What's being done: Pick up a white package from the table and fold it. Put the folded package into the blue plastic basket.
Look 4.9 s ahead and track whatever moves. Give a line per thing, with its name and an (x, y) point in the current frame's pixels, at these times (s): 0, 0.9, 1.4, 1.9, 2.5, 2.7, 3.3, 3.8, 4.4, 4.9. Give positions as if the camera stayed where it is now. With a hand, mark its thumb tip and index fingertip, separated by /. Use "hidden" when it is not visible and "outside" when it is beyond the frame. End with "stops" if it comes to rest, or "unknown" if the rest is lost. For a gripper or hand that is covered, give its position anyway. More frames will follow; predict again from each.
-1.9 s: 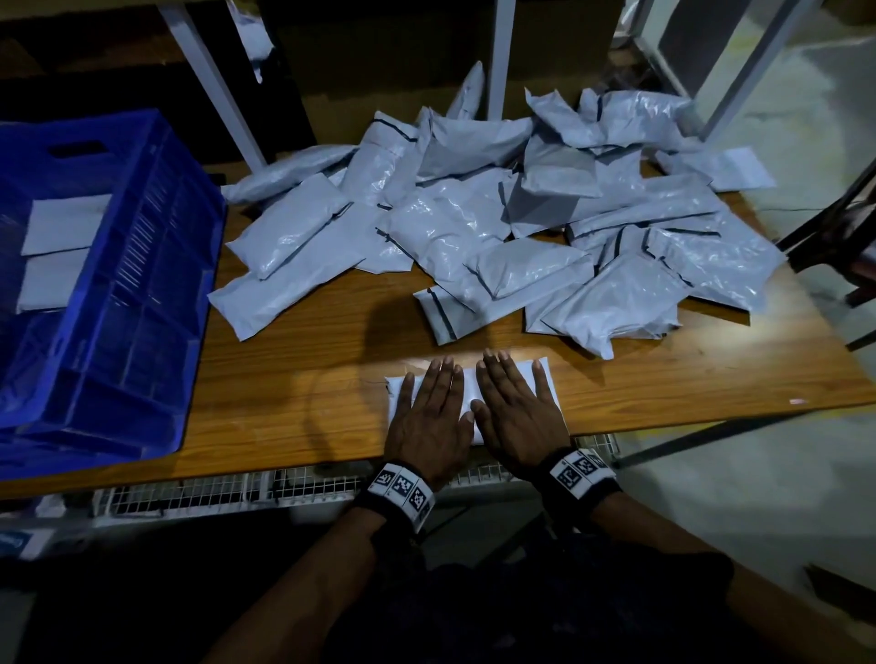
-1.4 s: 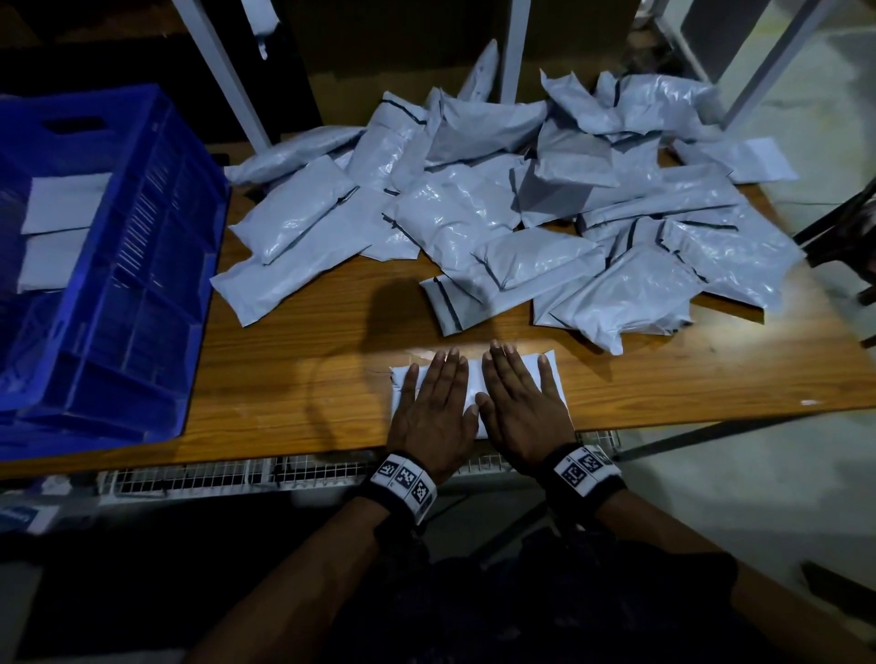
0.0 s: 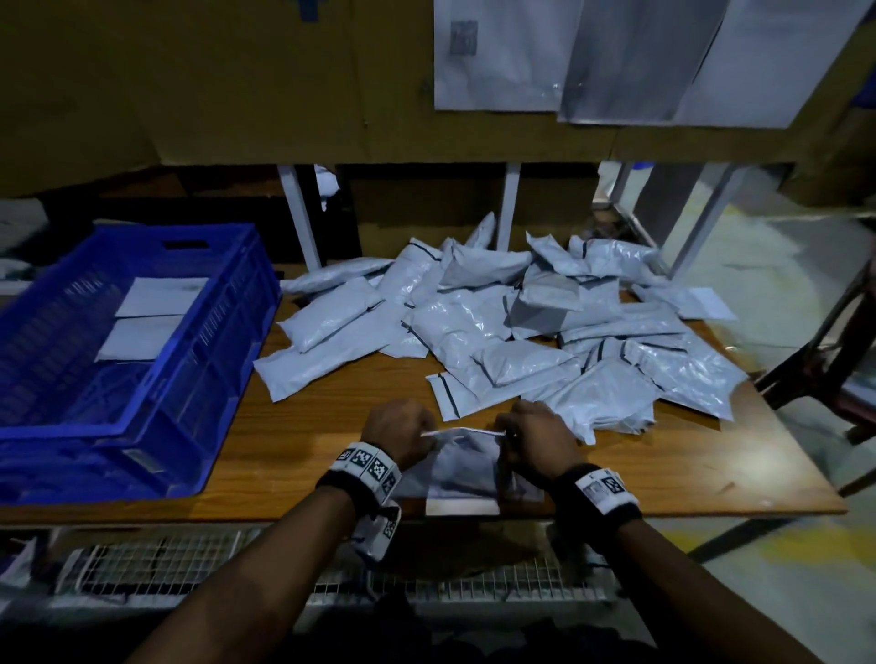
white package with black stripe: (465, 459) (464, 480) (464, 480) (466, 487) (399, 458) (294, 398) (100, 302) (141, 306) (174, 330) (170, 334)
left hand: (438, 440)/(426, 433) (461, 481)/(449, 463) (461, 490)/(451, 462) (449, 480)/(388, 447) (345, 461)/(295, 423) (188, 411)/(153, 371) outside (55, 284)/(42, 264) (51, 261)/(41, 258) (60, 259)/(52, 256)
right hand: (506, 443)/(497, 432) (474, 484)/(477, 459) (473, 482)/(477, 458) (506, 479)/(539, 478) (436, 427)/(438, 417) (322, 363)/(323, 351) (123, 289)/(170, 278) (173, 284)/(190, 274) (204, 317)/(218, 310) (198, 313)/(216, 311)

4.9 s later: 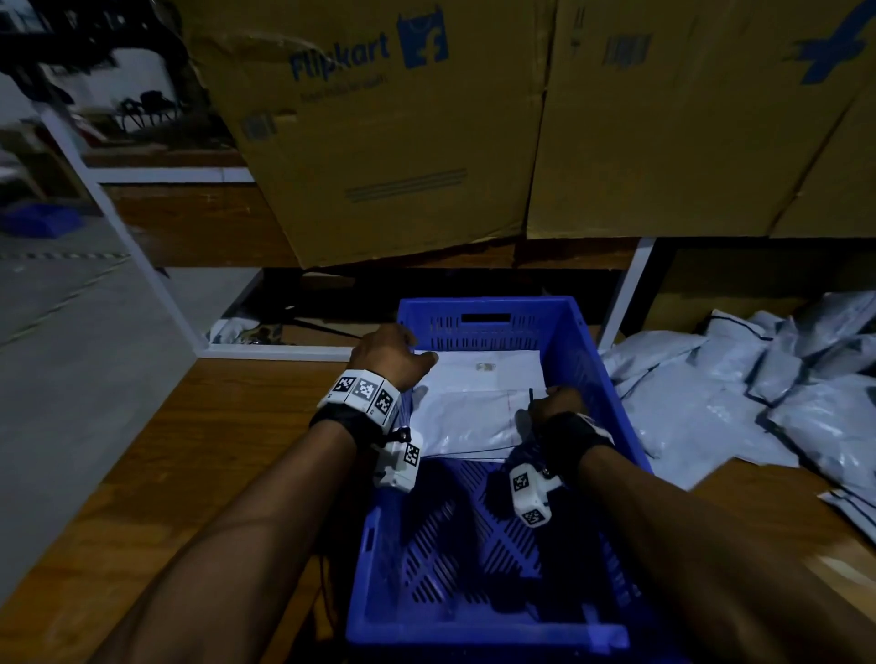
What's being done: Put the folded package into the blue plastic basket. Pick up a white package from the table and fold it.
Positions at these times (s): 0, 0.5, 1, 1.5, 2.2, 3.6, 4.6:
left hand: (435, 350)/(412, 343) (451, 365)/(423, 361) (561, 463)/(494, 429) outside outside outside/(867, 606) outside
right hand: (533, 405)/(543, 401) (517, 395)/(530, 399) (638, 426)/(649, 424) outside outside outside outside

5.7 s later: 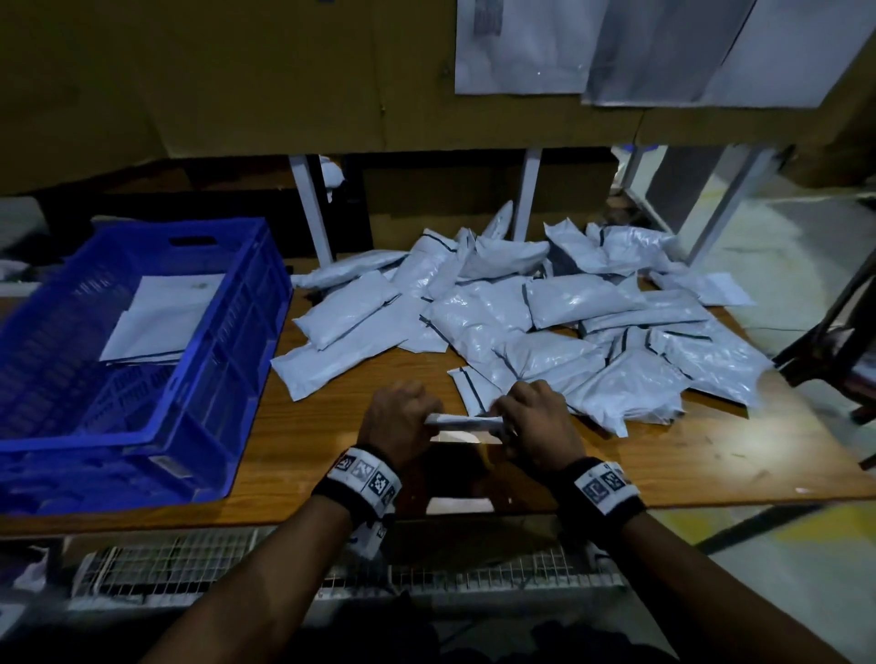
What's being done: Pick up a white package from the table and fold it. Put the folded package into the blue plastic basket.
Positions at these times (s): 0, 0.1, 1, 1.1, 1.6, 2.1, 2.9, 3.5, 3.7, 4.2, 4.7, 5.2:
white package: (467, 423) (467, 431) (463, 465) (462, 465) (463, 464) (466, 463) (418, 463) (92, 343) (70, 279) (139, 255) (164, 276) (195, 287)
left hand: (427, 436)/(435, 421) (436, 448)/(437, 435) (459, 472)/(447, 434) (458, 474)/(448, 437) (458, 474)/(451, 437) (462, 474)/(450, 440) (368, 465)/(319, 442) outside outside (39, 234)/(24, 230) (74, 243)/(64, 250) (74, 242)/(60, 247)
right hand: (500, 436)/(500, 416) (497, 445)/(500, 428) (472, 468)/(479, 434) (472, 469)/(479, 435) (472, 468)/(480, 435) (471, 466)/(476, 434) (474, 459)/(476, 439) (141, 329)/(161, 304) (109, 264)/(156, 239) (167, 229)/(195, 227) (194, 255)/(212, 255) (210, 272)/(230, 278)

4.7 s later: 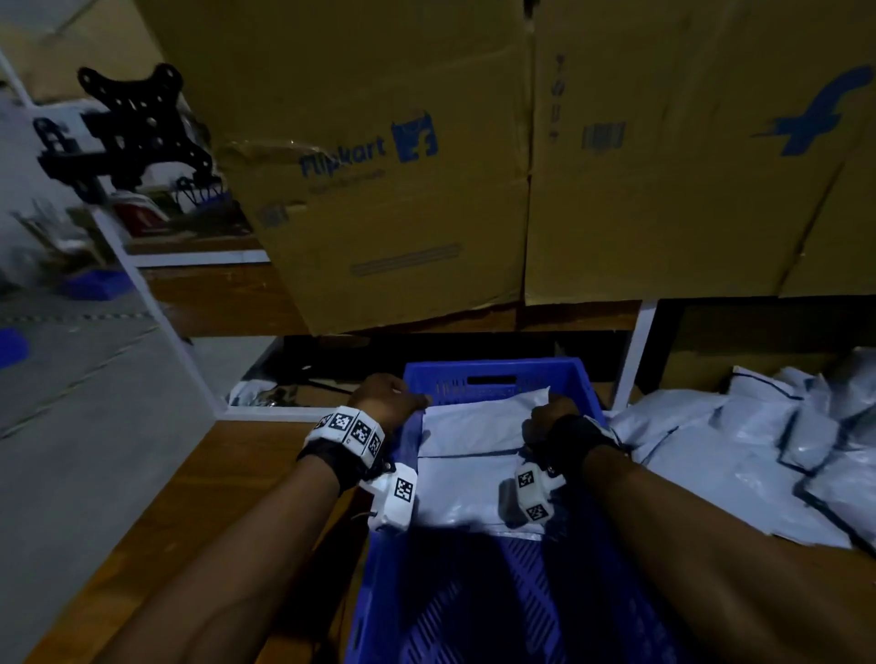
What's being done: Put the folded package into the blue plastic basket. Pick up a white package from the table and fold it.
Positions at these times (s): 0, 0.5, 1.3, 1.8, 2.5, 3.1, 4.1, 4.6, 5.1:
left hand: (435, 398)/(409, 402) (427, 395)/(411, 400) (421, 405)/(401, 412) (466, 403)/(445, 410) outside outside outside outside outside
right hand: (527, 406)/(530, 402) (525, 421)/(545, 428) (469, 420)/(474, 417) (494, 386)/(491, 392) outside outside outside outside outside

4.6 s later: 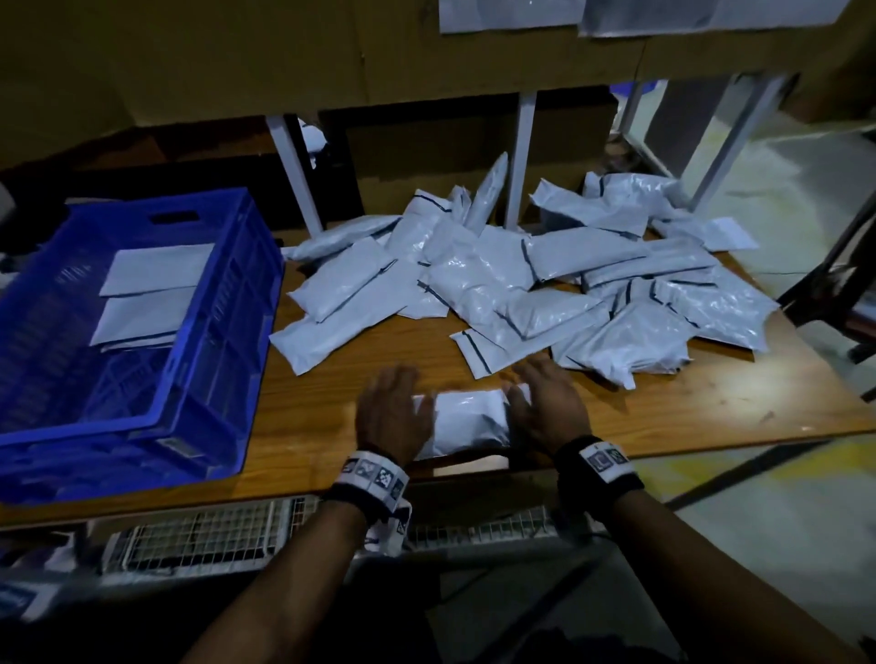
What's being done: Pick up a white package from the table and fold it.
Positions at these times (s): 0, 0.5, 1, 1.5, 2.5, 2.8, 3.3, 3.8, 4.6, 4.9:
left hand: (431, 393)/(419, 375) (464, 414)/(455, 379) (466, 416)/(457, 382) (468, 416)/(463, 388) (440, 427)/(431, 391) (431, 451)/(431, 429) (456, 424)/(447, 392) (458, 430)/(446, 399) (459, 431)/(452, 403) (451, 419)/(427, 387)
right hand: (510, 384)/(514, 369) (471, 406)/(474, 386) (473, 409)/(473, 386) (473, 411)/(471, 387) (514, 418)/(497, 387) (513, 440)/(517, 427) (470, 415)/(468, 392) (468, 421)/(468, 394) (466, 420)/(466, 396) (480, 406)/(496, 387)

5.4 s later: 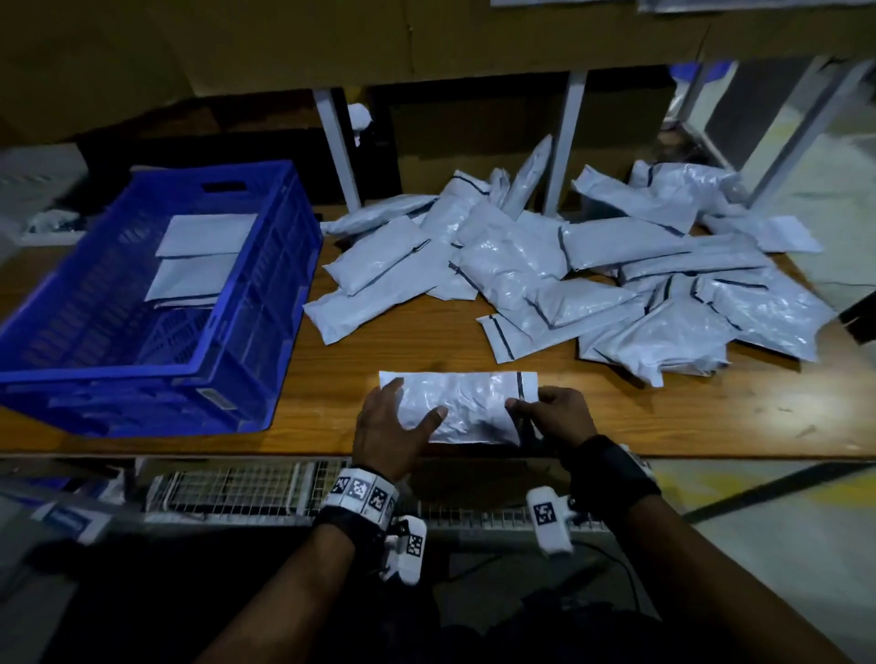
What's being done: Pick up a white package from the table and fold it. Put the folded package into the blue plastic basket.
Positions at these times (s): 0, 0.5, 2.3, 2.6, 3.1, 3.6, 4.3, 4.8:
white package with black stripe: (460, 407) (303, 331) (198, 268) stops
glossy white package: (498, 274) (498, 274) (498, 274) (498, 274) (498, 274) (498, 274) (498, 268) (482, 247)
left hand: (442, 409)/(398, 382) (238, 346)/(199, 312) (72, 234)/(75, 226) (61, 239)/(65, 233) outside/(9, 242) (373, 338)/(372, 329) (492, 248)/(462, 234) (456, 216)/(437, 219)
right hand: (505, 405)/(531, 416) (365, 323)/(366, 306) (234, 260)/(254, 255) (205, 239)/(224, 244) (143, 224)/(152, 237) (433, 330)/(441, 341) (536, 280)/(529, 282) (554, 278)/(552, 276)

